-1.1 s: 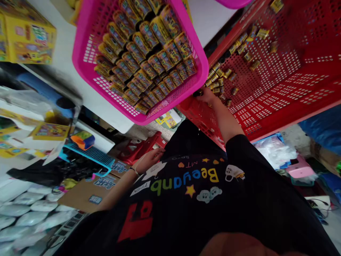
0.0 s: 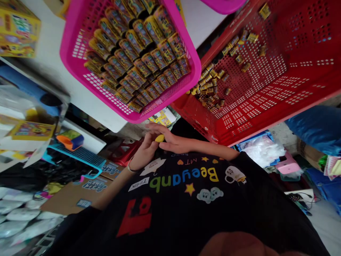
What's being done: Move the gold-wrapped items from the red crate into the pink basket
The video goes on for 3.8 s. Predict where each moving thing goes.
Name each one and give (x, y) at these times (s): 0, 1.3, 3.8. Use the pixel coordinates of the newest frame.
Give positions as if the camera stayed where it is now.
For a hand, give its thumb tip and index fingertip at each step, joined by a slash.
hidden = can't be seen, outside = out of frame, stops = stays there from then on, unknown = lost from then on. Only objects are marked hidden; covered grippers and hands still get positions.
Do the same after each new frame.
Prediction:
small gold-wrapped jar with yellow lid: (159, 139) (150, 135) (146, 130)
left hand: (157, 138)/(159, 137) (156, 133)/(153, 134) (151, 129)/(148, 130)

